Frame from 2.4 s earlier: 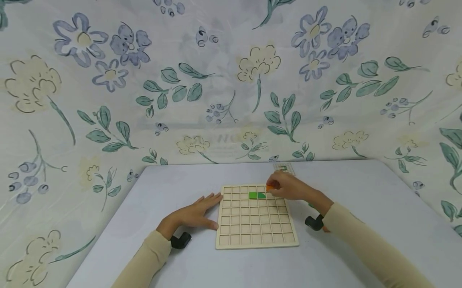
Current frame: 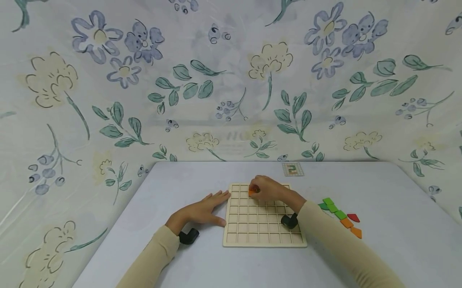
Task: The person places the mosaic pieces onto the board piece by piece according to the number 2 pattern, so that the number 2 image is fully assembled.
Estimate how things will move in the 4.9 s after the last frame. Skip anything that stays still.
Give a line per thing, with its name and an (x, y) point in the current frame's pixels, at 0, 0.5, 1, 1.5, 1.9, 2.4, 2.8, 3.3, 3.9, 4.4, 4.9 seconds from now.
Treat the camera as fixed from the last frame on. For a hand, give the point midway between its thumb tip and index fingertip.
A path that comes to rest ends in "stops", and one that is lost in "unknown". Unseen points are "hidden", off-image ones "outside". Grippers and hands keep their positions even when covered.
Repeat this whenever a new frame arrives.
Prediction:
right hand: (238, 193) (238, 193) (238, 194) (238, 194) (237, 192) (255, 186) (273, 185) (292, 188) (308, 190) (313, 193) (313, 195)

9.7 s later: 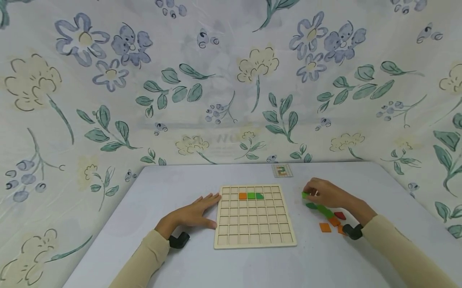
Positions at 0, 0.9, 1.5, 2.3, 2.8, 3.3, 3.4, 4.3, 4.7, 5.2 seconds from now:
light green square tile: (305, 195) (288, 194) (273, 195) (261, 196) (258, 198) (258, 198) (258, 199) (260, 203) stops
right hand: (292, 196) (276, 195) (261, 196) (249, 197) (245, 198) (245, 199) (246, 200) (248, 202) stops

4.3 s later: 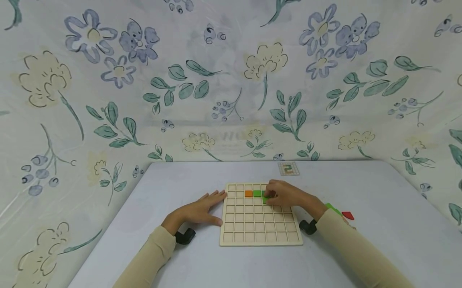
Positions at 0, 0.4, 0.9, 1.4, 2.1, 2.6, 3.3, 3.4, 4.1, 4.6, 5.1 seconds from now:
right hand: (254, 200) (253, 200) (254, 202) (254, 201) (278, 192) (303, 196) (325, 205) (327, 206) (330, 211) (325, 210) (312, 204)

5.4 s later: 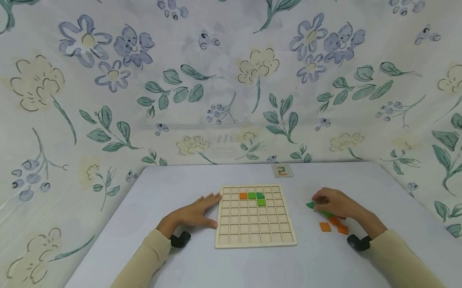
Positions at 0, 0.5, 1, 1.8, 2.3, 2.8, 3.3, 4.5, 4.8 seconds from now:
dark green quarter-round tile: (310, 205) (311, 205) (310, 205) (308, 203) (302, 203) (295, 202) (284, 202) (262, 204) (259, 206)
right hand: (300, 204) (298, 205) (298, 205) (296, 203) (290, 202) (283, 202) (272, 201) (250, 204) (247, 206)

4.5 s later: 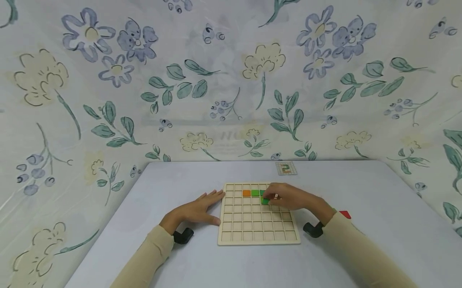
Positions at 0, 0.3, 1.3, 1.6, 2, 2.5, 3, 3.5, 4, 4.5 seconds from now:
right hand: (253, 202) (251, 203) (251, 206) (251, 206) (251, 207) (252, 206) (260, 201) (287, 196) (306, 200) (312, 202)

